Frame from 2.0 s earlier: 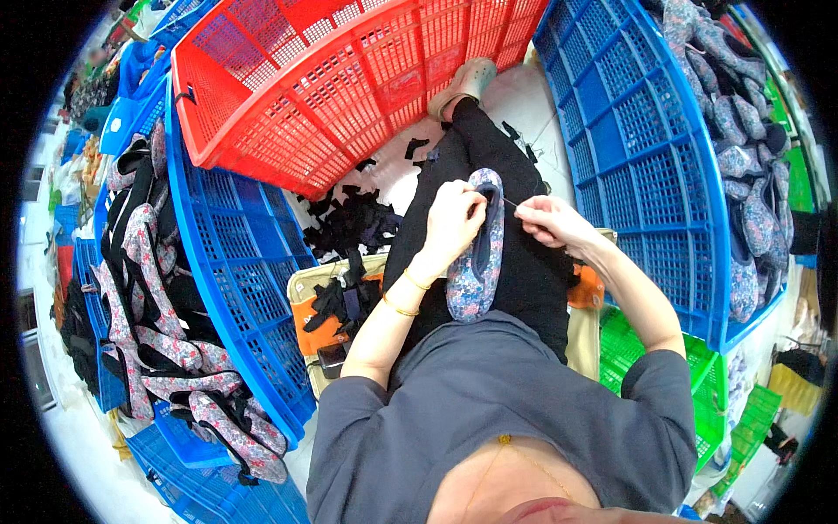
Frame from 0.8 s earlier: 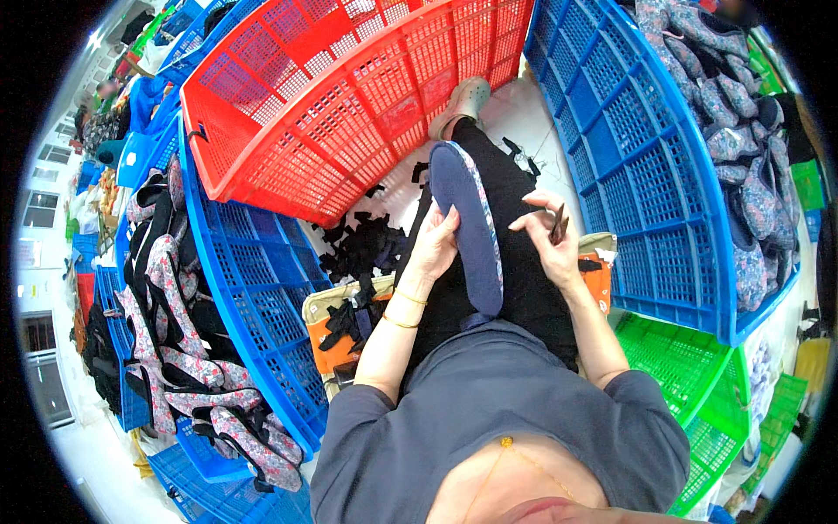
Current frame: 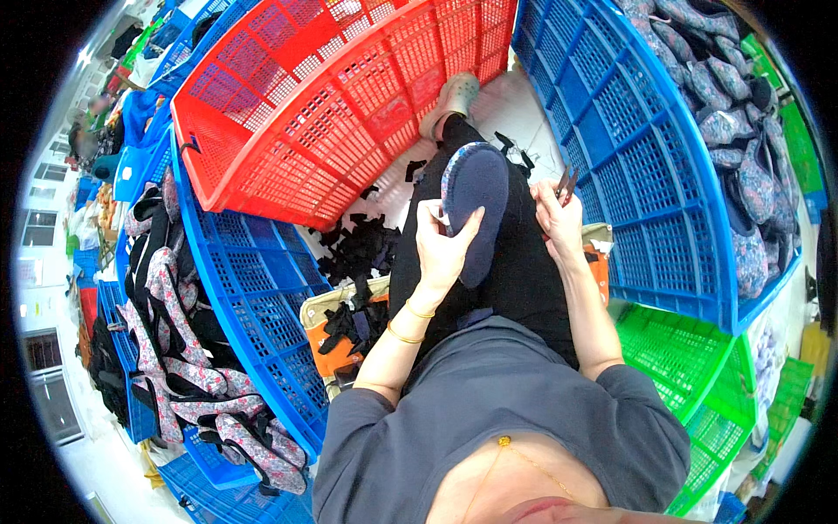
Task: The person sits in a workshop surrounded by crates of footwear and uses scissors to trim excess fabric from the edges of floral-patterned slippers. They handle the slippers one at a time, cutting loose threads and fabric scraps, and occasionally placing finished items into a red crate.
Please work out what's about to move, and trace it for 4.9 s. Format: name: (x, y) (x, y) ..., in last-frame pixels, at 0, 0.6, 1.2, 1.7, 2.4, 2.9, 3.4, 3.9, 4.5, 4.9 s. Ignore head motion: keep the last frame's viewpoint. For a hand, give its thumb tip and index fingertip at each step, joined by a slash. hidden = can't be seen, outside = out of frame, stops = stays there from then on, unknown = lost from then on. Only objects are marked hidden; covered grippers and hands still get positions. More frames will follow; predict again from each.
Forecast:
floral slipper with navy sole: (475, 210) (470, 234) (386, 131) (296, 85) stops
floral slipper with navy sole: hidden hidden hidden hidden (727, 86) (721, 82) (722, 82) (724, 82) (725, 84) (745, 84)
small black thread scissors: (566, 187) (516, 200) (552, 175) hidden hidden hidden hidden hidden hidden (744, 89)
left hand: (479, 215)/(456, 204) (460, 214)/(471, 202) (341, 113)/(351, 118) (431, 169)/(429, 157) (474, 212)/(481, 210) (475, 216)/(481, 213) (479, 220)/(484, 217) stops
right hand: (542, 183)/(536, 192) (503, 204)/(499, 181) (555, 171)/(545, 171) (708, 51)/(717, 51) (705, 79)/(711, 80) (699, 81)/(709, 75) (697, 81)/(703, 80) (698, 80)/(701, 83) (698, 83)/(701, 85) (753, 106)/(756, 105)

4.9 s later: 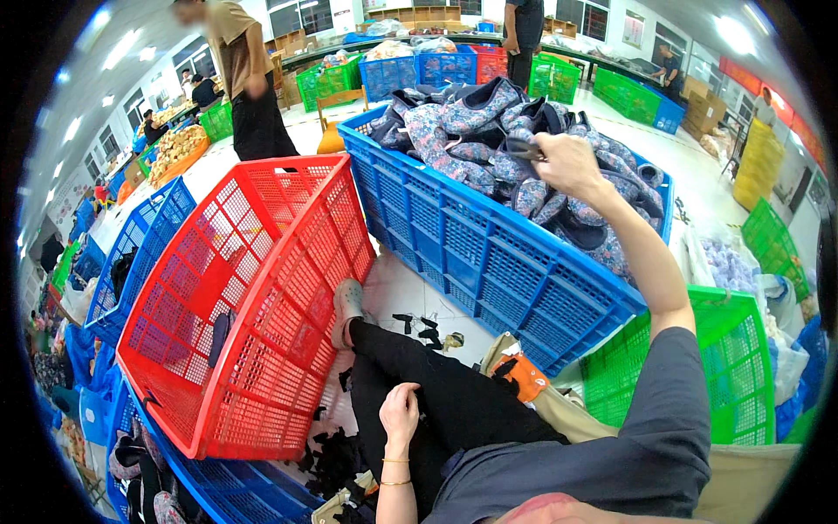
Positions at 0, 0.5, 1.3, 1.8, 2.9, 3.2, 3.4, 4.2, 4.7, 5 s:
floral slipper with navy sole: (526, 147) (380, 355) (385, 377) (402, 380) (408, 406) (405, 405) stops
small black thread scissors: (528, 151) (461, 347) (429, 362) (432, 367) (438, 349) (434, 366) (430, 379) (407, 376) (404, 376) (399, 371)
left hand: (413, 392)/(417, 387) (335, 353)/(342, 344) (398, 408)/(354, 358) (393, 395)/(387, 379) (411, 407)/(411, 387) (390, 396)/(399, 385) (389, 392)/(392, 383) (388, 379)/(388, 372) (390, 380)/(389, 373) (377, 371)/(377, 366)
right hand: (540, 157)/(543, 152) (443, 356)/(441, 355) (411, 374)/(395, 362) (423, 368)/(406, 365) (416, 360)/(417, 365) (433, 377)/(431, 364) (427, 390)/(423, 377) (402, 388)/(397, 376) (400, 392)/(398, 377) (404, 377)/(402, 367)

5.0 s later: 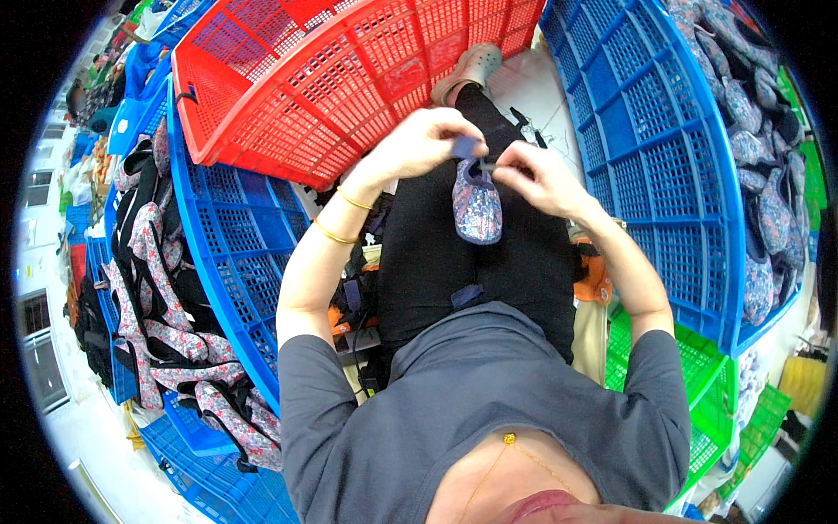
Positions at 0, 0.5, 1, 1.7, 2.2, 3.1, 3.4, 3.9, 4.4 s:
floral slipper with navy sole: (477, 203) (478, 209) (476, 210) (477, 212) (497, 173) (496, 135) (466, 150) (477, 189) (486, 197)
small black thread scissors: (499, 168) (521, 182) (512, 211) (498, 208) hidden hidden hidden hidden (521, 176)
left hand: (476, 151)/(478, 144) (479, 209)/(479, 195) (474, 219)/(476, 207) (474, 219)/(480, 206) (510, 239)/(522, 221) (495, 170)/(487, 138) (474, 154)/(470, 135) (488, 203)/(477, 175) (494, 213)/(473, 177)
right hand: (499, 178)/(504, 165) (497, 211)/(493, 180) (499, 217)/(502, 200) (488, 215)/(492, 204) (531, 204)/(519, 209) (509, 208)/(534, 158) (495, 247)/(508, 198) (486, 159)/(493, 156) (512, 186)/(521, 164)

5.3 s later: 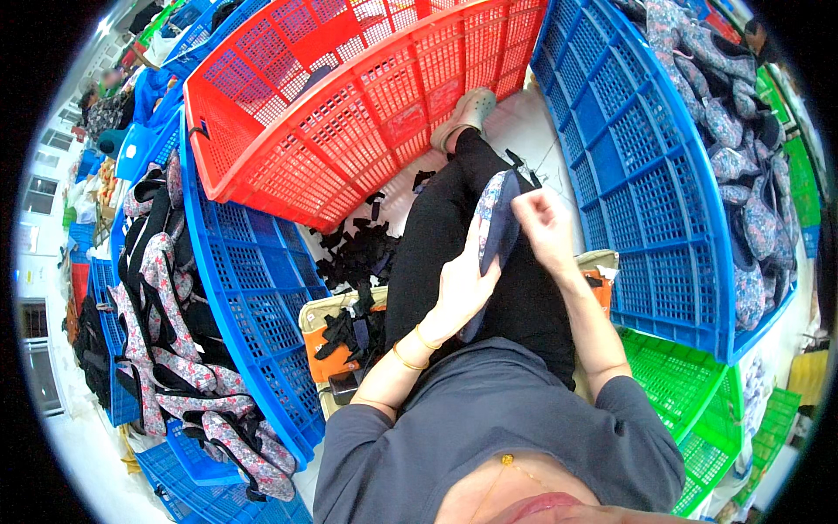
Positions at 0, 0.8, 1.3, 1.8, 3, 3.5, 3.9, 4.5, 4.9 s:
floral slipper with navy sole: (492, 238) (452, 192) (390, 104) (330, 66) hidden hidden hidden hidden hidden
floral slipper with navy sole: hidden hidden hidden (762, 213) (764, 229) (555, 183) (476, 204) (484, 212) (487, 201)
small black thread scissors: hidden (559, 222) (556, 232) (546, 237) hidden (627, 223) (550, 190) (515, 202) (572, 172)
left hand: (496, 260)/(474, 214) (421, 166)/(452, 164) (369, 89)/(393, 83) (466, 156)/(472, 156) (485, 185)/(485, 186) (506, 150)/(515, 132) (473, 208)/(467, 174) (481, 198)/(475, 175) (487, 195)/(485, 172)
right hand: (518, 200)/(520, 204) (537, 220)/(535, 220) (536, 230)/(536, 228) (533, 230)/(533, 230) (754, 218)/(763, 212) (602, 232)/(597, 198) (526, 191)/(515, 186) (495, 197)/(504, 183) (549, 163)/(544, 172)

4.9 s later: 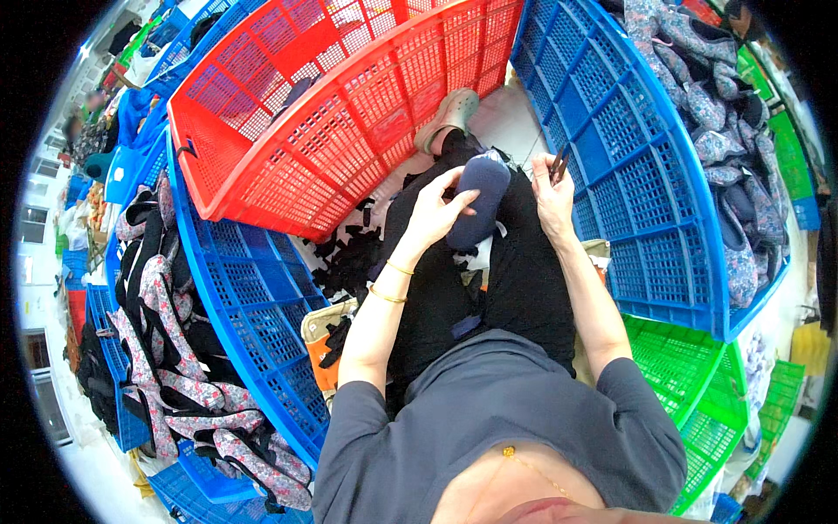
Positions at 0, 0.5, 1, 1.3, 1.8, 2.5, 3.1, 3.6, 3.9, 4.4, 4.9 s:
floral slipper with navy sole: (477, 200) (470, 191) (461, 203) (461, 204) (460, 205) (461, 201) (462, 191) (458, 202) (466, 234) (469, 238) (475, 247)
small black thread scissors: (558, 166) (529, 184) (511, 185) (508, 188) (504, 193) (497, 200) (511, 175) hidden hidden hidden hidden
left hand: (476, 195)/(472, 173) (482, 212)/(480, 170) (503, 185)/(497, 180) (500, 189)/(498, 185) (494, 194)/(494, 189) (477, 172)/(481, 169) (414, 171)/(403, 146) (465, 222)/(461, 208) (464, 246)/(473, 238) (445, 249)/(463, 225) (484, 222)/(483, 217)
right hand: (534, 159)/(530, 168) (506, 183)/(500, 186) (523, 192)/(509, 194) (496, 212)/(487, 216) (487, 212)/(481, 220) (493, 207)/(500, 196) (497, 188)/(504, 176) (474, 219)/(458, 196) (480, 287)/(477, 284) (493, 272)/(470, 253) (501, 275)/(483, 253)

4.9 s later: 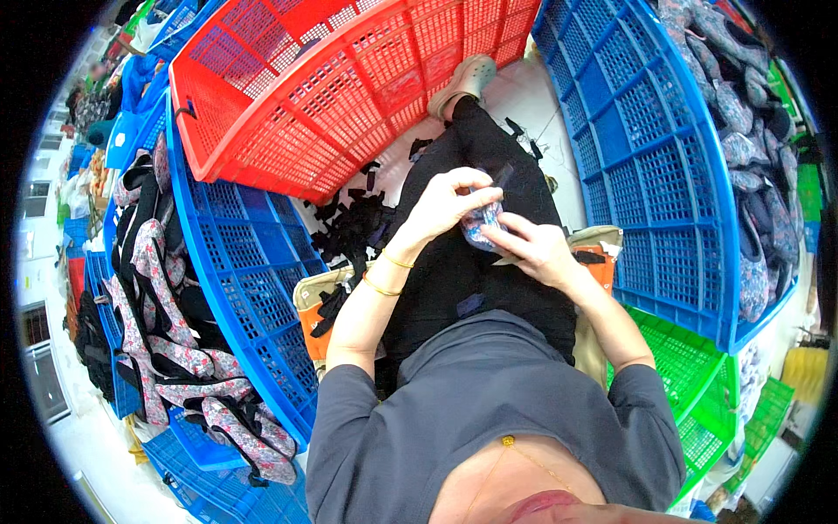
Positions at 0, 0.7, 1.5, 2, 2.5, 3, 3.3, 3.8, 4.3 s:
floral slipper with navy sole: (482, 220) (485, 195) (485, 204) (489, 214) (481, 223) (480, 223) (487, 220) (515, 178) (452, 199)
small black thread scissors: hidden (525, 185) (510, 178) (546, 185) (509, 221) (504, 222) (536, 210) (545, 232) hidden
left hand: (494, 195)/(493, 190) (495, 170)/(484, 163) (507, 166)/(499, 160) (498, 189)/(489, 192) (480, 231)/(484, 222) (479, 235)/(484, 223) (493, 239)/(499, 222) (501, 255)/(500, 229) (465, 205)/(460, 185)
right hand: (507, 252)/(490, 228) (518, 196)/(525, 180) (498, 190)/(510, 178) (523, 195)/(521, 185) (504, 224)/(496, 202) (492, 225)/(498, 215) (528, 209)/(520, 214) (527, 229)/(516, 219) (495, 265)/(497, 245)

